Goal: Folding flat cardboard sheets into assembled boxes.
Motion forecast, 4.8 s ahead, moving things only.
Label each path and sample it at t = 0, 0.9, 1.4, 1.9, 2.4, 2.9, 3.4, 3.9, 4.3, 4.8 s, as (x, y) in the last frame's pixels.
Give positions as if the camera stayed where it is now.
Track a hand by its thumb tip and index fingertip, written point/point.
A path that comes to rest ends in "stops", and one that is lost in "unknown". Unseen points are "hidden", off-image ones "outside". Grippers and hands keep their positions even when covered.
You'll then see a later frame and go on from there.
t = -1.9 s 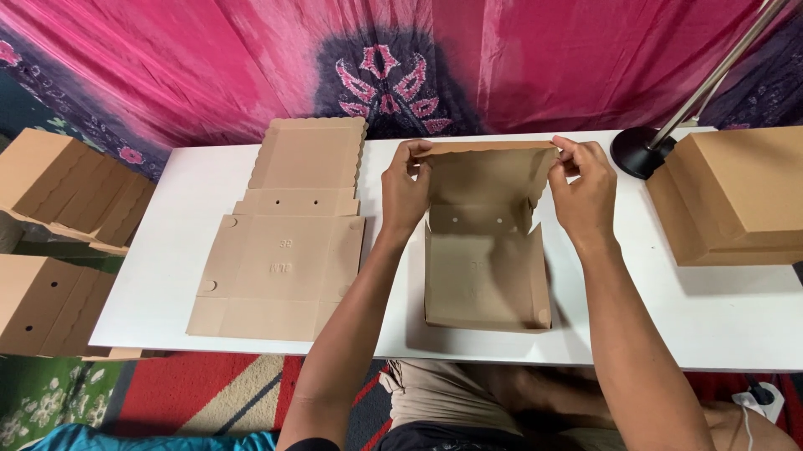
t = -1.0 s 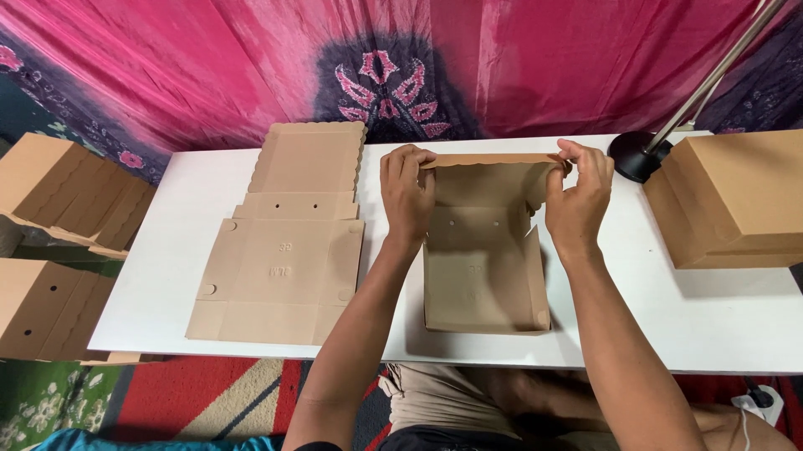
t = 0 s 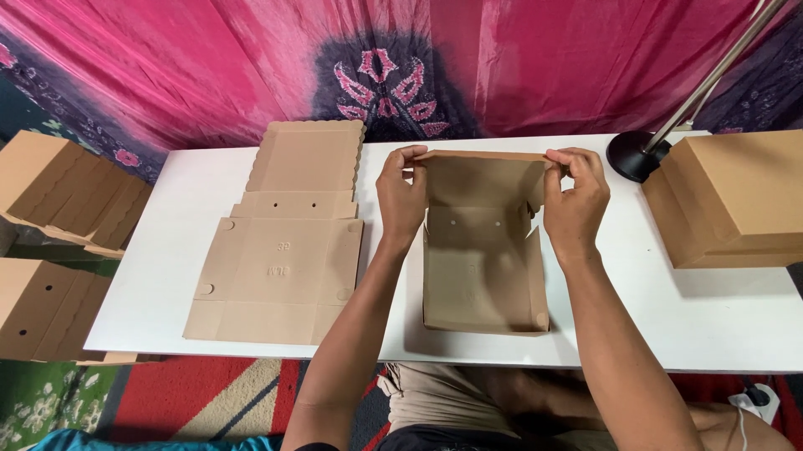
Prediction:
brown cardboard box with scalloped lid: (484, 243) (485, 245) (484, 246) (485, 246) (485, 247) (485, 241) (478, 238) (481, 235) (509, 200) (512, 278)
left hand: (419, 165)/(427, 151) (433, 176)/(427, 172) (426, 166)/(426, 158) (433, 178)/(430, 152) (432, 206)/(438, 193) (427, 187)/(416, 185) (415, 191)/(427, 195) (425, 205)/(428, 188) (431, 204)/(431, 166) (423, 271)/(435, 232)
right hand: (552, 163)/(545, 154) (551, 167)/(543, 156) (549, 167)/(541, 161) (558, 182)/(543, 162) (526, 210)/(534, 200) (543, 195)/(537, 203) (524, 212)/(532, 203) (527, 215)/(533, 196) (571, 199)/(577, 180) (582, 258)/(597, 219)

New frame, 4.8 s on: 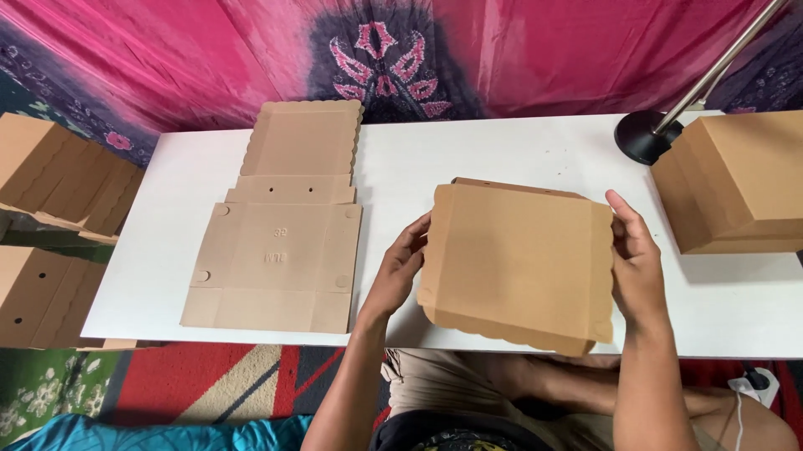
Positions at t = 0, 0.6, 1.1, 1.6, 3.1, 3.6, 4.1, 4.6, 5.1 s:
brown cardboard box with scalloped lid: (517, 263) (503, 263) (502, 187) (498, 209) (483, 228) (490, 225) stops
left hand: (424, 257)/(436, 216) (410, 211)/(438, 221) (432, 203)/(434, 176) (431, 197)/(432, 171) (463, 256)/(449, 215) (494, 279)/(479, 220) (494, 273)/(495, 224) (496, 273)/(487, 220) (498, 271)/(480, 214)
right hand: (591, 241)/(607, 199) (558, 211)/(560, 208) (573, 205)/(571, 175) (563, 207)/(568, 175) (533, 274)/(563, 238) (530, 269)/(565, 239) (537, 275)/(567, 240) (537, 272)/(567, 240) (571, 258)/(590, 238)

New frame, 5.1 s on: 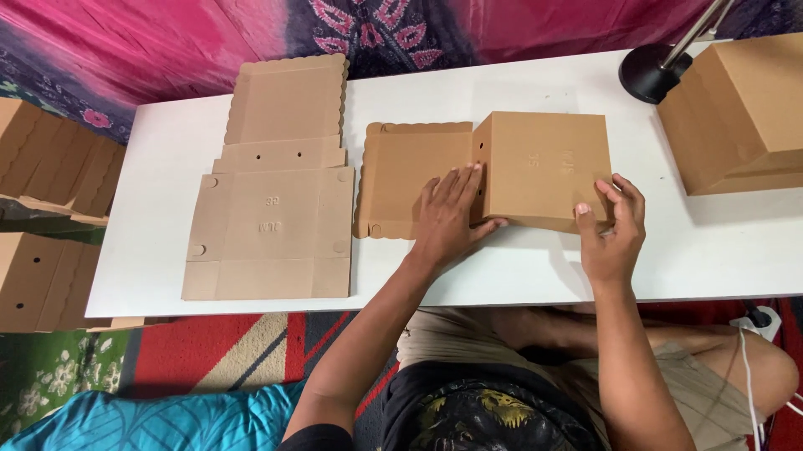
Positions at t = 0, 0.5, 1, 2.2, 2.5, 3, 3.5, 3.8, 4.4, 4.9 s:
brown cardboard box with scalloped lid: (492, 175) (497, 175) (492, 169) (507, 170) (510, 164) (508, 169) (509, 169) (506, 168) (506, 179) (512, 181)
left hand: (502, 224)/(482, 165) (510, 227)/(491, 171) (507, 222)/(494, 170) (499, 214)/(502, 179) (512, 231)/(516, 188) (498, 216)/(508, 184) (499, 220)/(508, 182) (503, 222)/(503, 178) (427, 157)/(390, 132) (418, 154)/(410, 113)
right hand: (579, 204)/(598, 183) (590, 190)/(604, 197) (576, 163)/(597, 158) (552, 136)/(579, 96) (525, 120)/(534, 102) (515, 128)/(523, 115) (512, 128)/(522, 118) (505, 135)/(526, 112) (588, 194)/(630, 157) (607, 191)/(628, 165)

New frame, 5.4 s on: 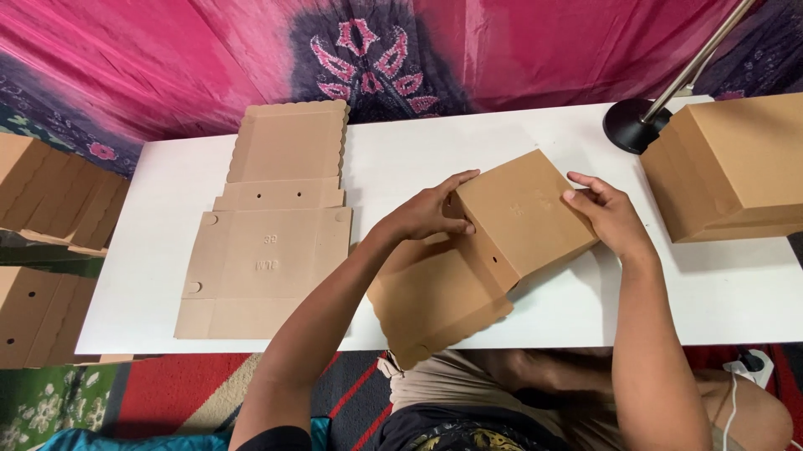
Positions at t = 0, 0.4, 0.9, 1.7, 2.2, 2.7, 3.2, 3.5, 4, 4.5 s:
brown cardboard box with scalloped lid: (489, 248) (492, 251) (483, 255) (505, 235) (489, 231) (493, 206) (487, 219) stops
left hand: (472, 232)/(478, 172) (467, 215)/(465, 177) (441, 199)/(451, 179) (419, 176)/(414, 171) (412, 186)/(413, 140) (421, 169)/(409, 122) (426, 195)/(435, 191) (429, 207)/(445, 185) (434, 205)/(442, 183) (446, 201)/(437, 193)
right hand: (565, 200)/(570, 179) (596, 243)/(593, 205) (547, 254)/(558, 206) (573, 191)/(559, 187) (549, 215)/(559, 240) (540, 215)/(538, 207) (542, 206)/(547, 205) (552, 193)/(548, 182) (536, 171)/(516, 163) (538, 202)/(544, 191)

